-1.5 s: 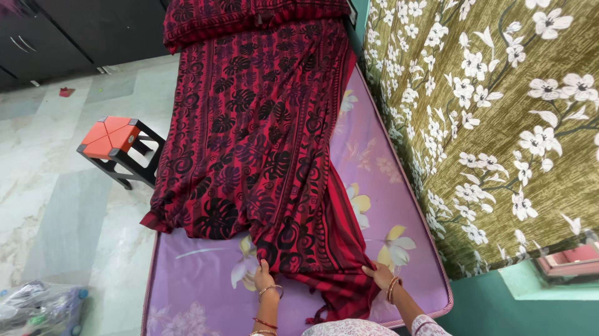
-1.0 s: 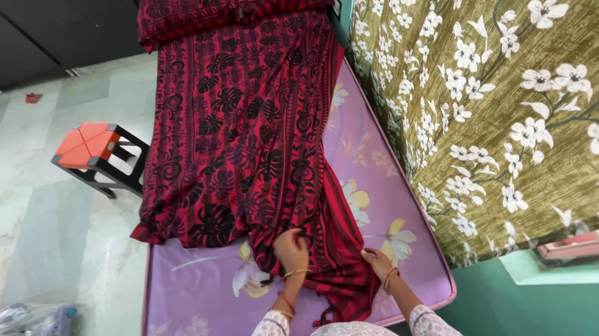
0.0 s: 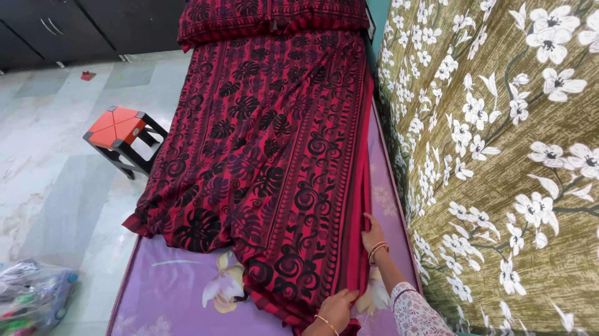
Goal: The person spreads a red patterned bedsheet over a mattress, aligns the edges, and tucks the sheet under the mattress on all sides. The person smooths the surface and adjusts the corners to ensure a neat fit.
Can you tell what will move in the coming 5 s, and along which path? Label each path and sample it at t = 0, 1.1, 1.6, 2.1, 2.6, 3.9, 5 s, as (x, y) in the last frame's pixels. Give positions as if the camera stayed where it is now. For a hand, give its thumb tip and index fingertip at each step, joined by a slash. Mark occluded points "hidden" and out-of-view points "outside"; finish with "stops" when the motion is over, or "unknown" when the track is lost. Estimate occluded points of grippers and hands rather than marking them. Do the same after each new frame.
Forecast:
red patterned bedsheet: (262, 154) (279, 140) (277, 148) (285, 147) (275, 150) (266, 155) (267, 148)
left hand: (346, 300)/(358, 290) (388, 328)/(401, 320) (347, 332)/(359, 308) (340, 315)/(346, 309) (318, 302)/(325, 293) (293, 271)/(294, 260) (282, 272)/(279, 267)
right hand: (363, 230)/(364, 210) (431, 254)/(432, 233) (427, 270)/(427, 262) outside/(355, 308) outside/(360, 324) (322, 305)/(328, 284) (368, 324)/(372, 299)

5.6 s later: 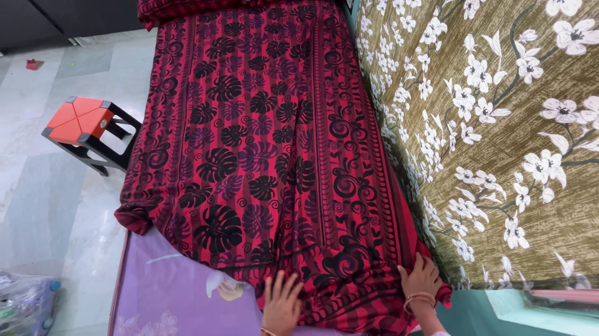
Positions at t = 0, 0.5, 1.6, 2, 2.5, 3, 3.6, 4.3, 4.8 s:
red patterned bedsheet: (256, 135) (258, 134) (261, 135) (265, 136) (258, 137) (267, 134) (258, 136) (250, 152) (255, 152)
left hand: (299, 306)/(298, 283) (313, 312)/(318, 299) (346, 326)/(359, 319) (345, 324)/(363, 323) (345, 326)/(355, 320) (341, 327)/(344, 321) (322, 321)/(330, 310) (309, 314)/(310, 295) (313, 299)/(317, 291)
right hand: (398, 264)/(417, 252) (414, 260)/(421, 261) (452, 273)/(448, 253) (435, 279)/(437, 277) (424, 290)/(428, 284) (417, 290)/(422, 289) (364, 308)/(374, 289) (329, 299)/(331, 293) (323, 305)/(329, 293)

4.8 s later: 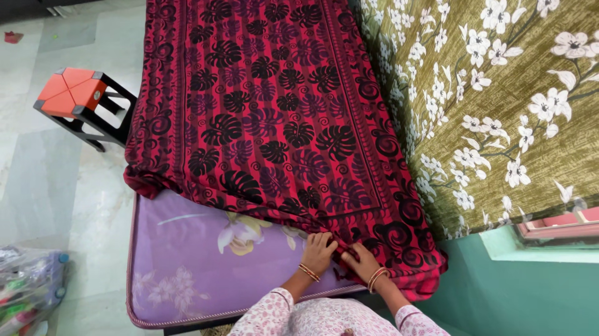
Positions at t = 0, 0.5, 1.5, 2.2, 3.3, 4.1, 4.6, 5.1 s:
red patterned bedsheet: (262, 117) (263, 121) (261, 124) (251, 130) (254, 131) (258, 126) (262, 127) (262, 132)
left hand: (332, 251)/(335, 243) (320, 295)/(321, 286) (338, 314)/(337, 310) (320, 306)/(326, 299) (282, 290)/(285, 283) (273, 303)/(276, 292) (275, 296)/(277, 285) (279, 312)/(273, 301)
right hand: (342, 256)/(345, 245) (360, 283)/(354, 273) (348, 293)/(339, 287) (331, 307)/(323, 289) (339, 305)/(333, 288) (296, 312)/(290, 300) (308, 289)/(296, 274) (280, 300)/(272, 293)

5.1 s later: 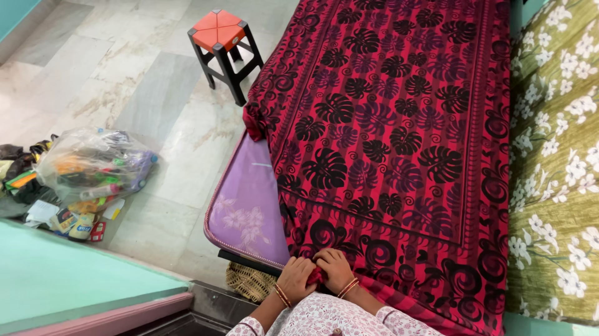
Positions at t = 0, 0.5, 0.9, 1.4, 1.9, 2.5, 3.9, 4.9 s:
red patterned bedsheet: (374, 117) (368, 119) (372, 112) (371, 111) (367, 111) (367, 118) (360, 126) (371, 127)
left hand: (315, 281)/(314, 269) (306, 263)/(310, 257) (296, 279)/(295, 274) (284, 274)/(285, 268) (291, 247)/(297, 238) (289, 245)/(293, 234) (280, 250)/(283, 237) (260, 245)/(268, 236)
right hand: (318, 272)/(314, 262) (333, 282)/(325, 265) (330, 272)/(328, 251) (293, 280)/(296, 268) (312, 260)/(308, 247) (299, 257)/(298, 223) (282, 252)/(278, 220) (298, 268)/(300, 256)

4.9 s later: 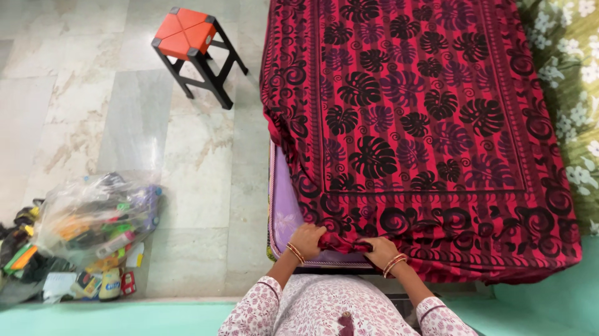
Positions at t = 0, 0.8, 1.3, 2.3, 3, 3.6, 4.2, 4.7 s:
red patterned bedsheet: (404, 98) (406, 92) (389, 83) (388, 74) (386, 69) (366, 77) (359, 67) (359, 66)
left hand: (319, 243)/(324, 232) (317, 237)/(321, 226) (296, 227)/(301, 214) (272, 223)/(277, 216) (253, 238)/(268, 232) (235, 238)/(251, 236) (212, 245)/(236, 244) (235, 189)/(240, 191)
right hand: (363, 255)/(359, 243) (329, 238)/(323, 224) (333, 231)/(330, 223) (294, 243)/(298, 236) (292, 246)/(291, 243) (267, 239)/(270, 242) (248, 246)/(255, 241) (252, 247)/(259, 243)

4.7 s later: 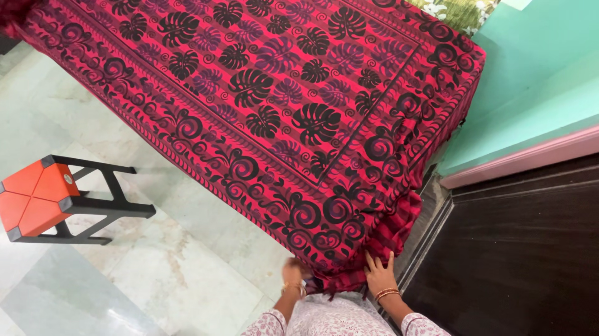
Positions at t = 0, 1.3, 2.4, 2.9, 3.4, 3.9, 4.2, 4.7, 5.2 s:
red patterned bedsheet: (270, 73) (272, 73) (270, 69) (280, 61) (283, 54) (287, 49) (284, 50) (280, 48) (287, 46)
left hand: (299, 258)/(303, 254) (259, 225)/(265, 227) (264, 232)/(252, 230) (374, 268)/(368, 233) (393, 218)/(389, 199) (396, 186)/(379, 156) stops
right hand: (368, 273)/(366, 264) (360, 252)/(369, 240) (374, 209)/(394, 197) (414, 159)/(428, 160) (437, 150)/(442, 154) (430, 128)/(448, 107) (430, 130)/(444, 111) (429, 126)/(442, 107) (434, 126)/(447, 105)

